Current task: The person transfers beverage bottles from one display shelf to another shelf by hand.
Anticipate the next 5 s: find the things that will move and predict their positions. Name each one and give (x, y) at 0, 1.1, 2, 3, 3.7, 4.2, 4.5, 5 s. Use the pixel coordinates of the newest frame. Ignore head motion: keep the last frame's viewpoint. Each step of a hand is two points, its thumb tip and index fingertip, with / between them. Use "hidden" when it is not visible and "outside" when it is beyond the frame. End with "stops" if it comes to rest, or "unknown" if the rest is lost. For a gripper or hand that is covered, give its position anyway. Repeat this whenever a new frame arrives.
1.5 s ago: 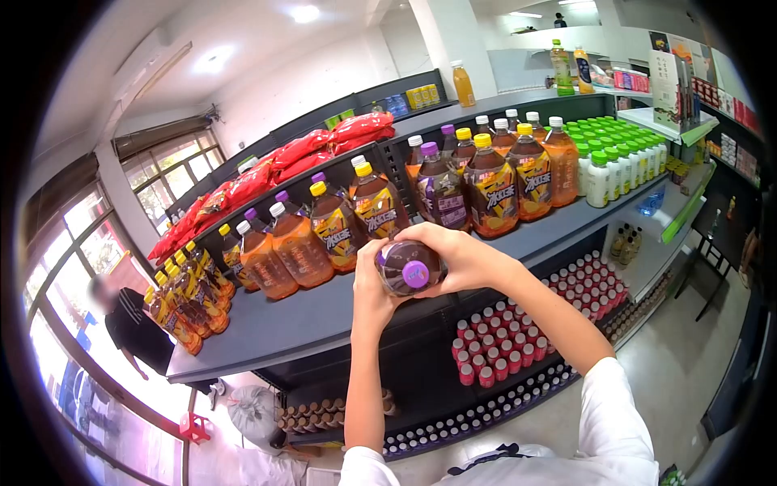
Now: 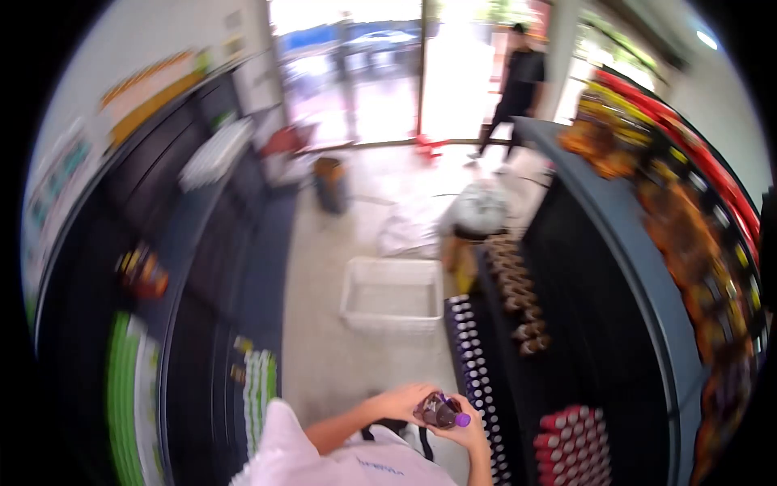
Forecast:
purple-capped dark tea bottle: (439, 411) (213, 341) (189, 224) (144, 240) (146, 229) stops
left hand: (426, 426)/(440, 396) (251, 367)/(234, 349) (208, 249)/(188, 245) (163, 248)/(157, 251) (179, 271)/(174, 276) (316, 363)/(324, 375) (377, 368)/(388, 375) (496, 423)/(506, 429)
right hand: (429, 427)/(450, 397) (237, 362)/(234, 333) (207, 244)/(203, 224) (153, 246)/(148, 242) (169, 267)/(164, 272) (290, 353)/(297, 367) (347, 382)/(359, 393) (475, 473)/(485, 476)

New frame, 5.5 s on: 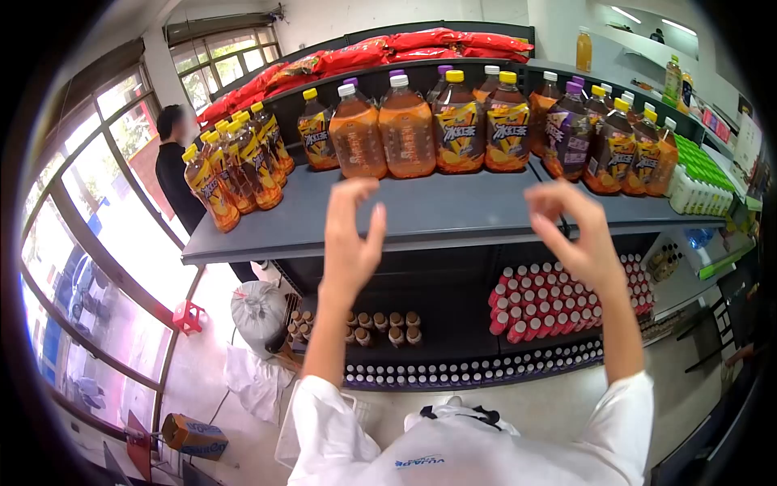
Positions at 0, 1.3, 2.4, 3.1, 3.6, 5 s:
white-capped orange tea bottle: (407, 131) (478, 220) outside outside hidden hidden
left hand: (378, 207)/(373, 188) (481, 224)/(460, 158) outside outside unknown
right hand: (535, 222)/(533, 199) (500, 247)/(474, 191) outside outside unknown

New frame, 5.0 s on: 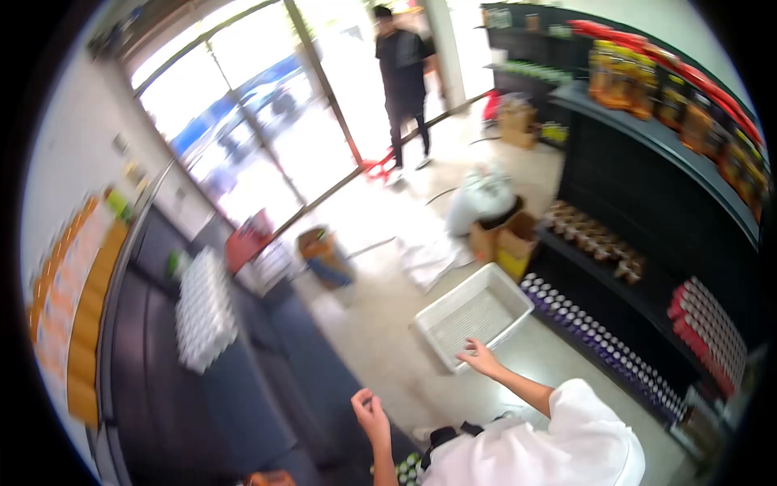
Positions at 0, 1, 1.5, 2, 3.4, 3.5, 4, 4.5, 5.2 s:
left hand: (374, 399)/(366, 393) (684, 221)/(690, 212) (687, 137)/(688, 123) (688, 146)/(691, 125) (689, 148)/(691, 126) (689, 148)/(691, 126) (688, 144)/(686, 121) (686, 140)/(681, 117) (689, 133)/(685, 118)
right hand: (454, 358)/(465, 339) (706, 266)/(710, 257) (697, 129)/(708, 112) (696, 130)/(709, 113) (695, 132)/(705, 111) (695, 132)/(705, 111) (692, 132)/(703, 109) (689, 130)/(697, 105) (695, 132)/(703, 106)

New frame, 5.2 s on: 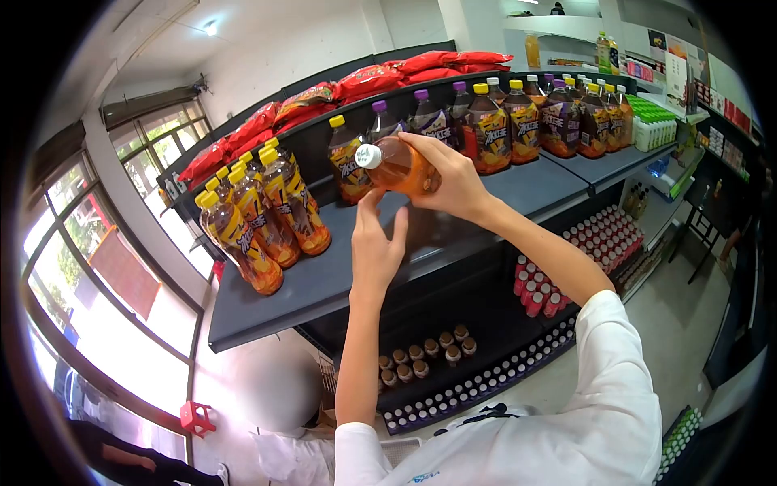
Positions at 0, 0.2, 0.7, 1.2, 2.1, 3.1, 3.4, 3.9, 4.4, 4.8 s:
white-capped orange tea bottle: (401, 168) (424, 200) (592, 481) (701, 441) hidden hidden hidden hidden hidden hidden
left hand: (405, 208)/(382, 188) (412, 231)/(371, 221) (567, 427)/(561, 432) (689, 466)/(700, 416) unknown
right hand: (413, 192)/(402, 134) (437, 230)/(438, 153) (583, 464)/(632, 472) (706, 420)/(709, 413) unknown

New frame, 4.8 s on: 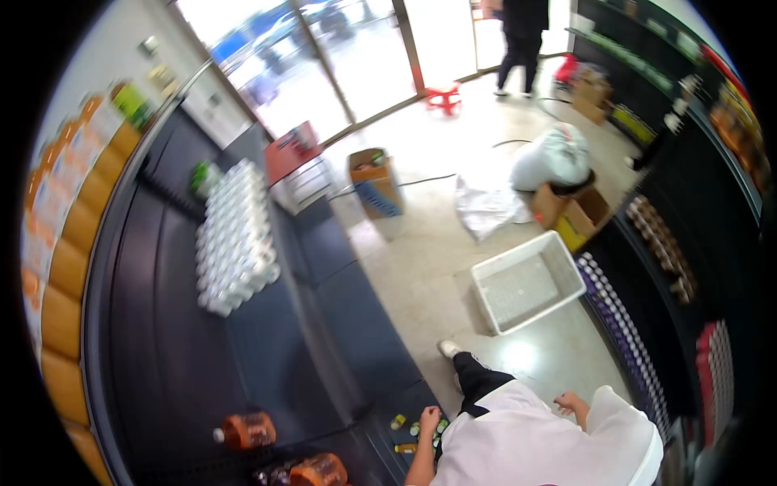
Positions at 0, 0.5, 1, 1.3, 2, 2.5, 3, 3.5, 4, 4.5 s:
yellow-capped iced tea bottle: hidden hidden hidden hidden hidden hidden hidden hidden (733, 388) (670, 439)
left hand: (437, 406)/(438, 405) (463, 384)/(460, 383) (596, 399)/(591, 397) (676, 401)/(676, 398) unknown
right hand: (553, 401)/(557, 404) (578, 420)/(575, 420) (607, 482)/(604, 482) outside unknown

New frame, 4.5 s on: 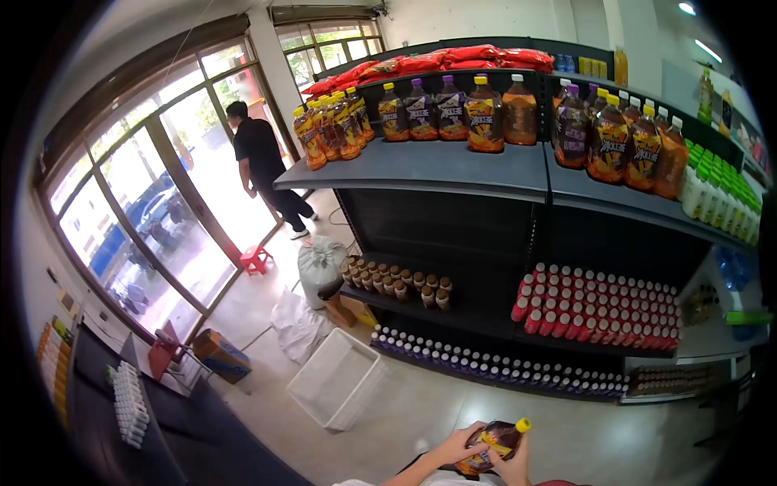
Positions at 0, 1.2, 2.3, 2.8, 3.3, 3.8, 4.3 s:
yellow-capped iced tea bottle: (492, 445) (239, 449) (157, 466) (156, 479) outside stops
left hand: (488, 445)/(487, 426) (238, 454)/(234, 450) (155, 463)/(157, 473) (157, 475)/(157, 484) (153, 480)/outside (157, 483)/outside (170, 470)/(168, 476)
right hand: (483, 452)/(515, 426) (230, 454)/(229, 436) (166, 466)/(157, 459) (159, 474)/(150, 473) (161, 484)/(145, 482) (161, 485)/(147, 485) (157, 464)/(148, 458)

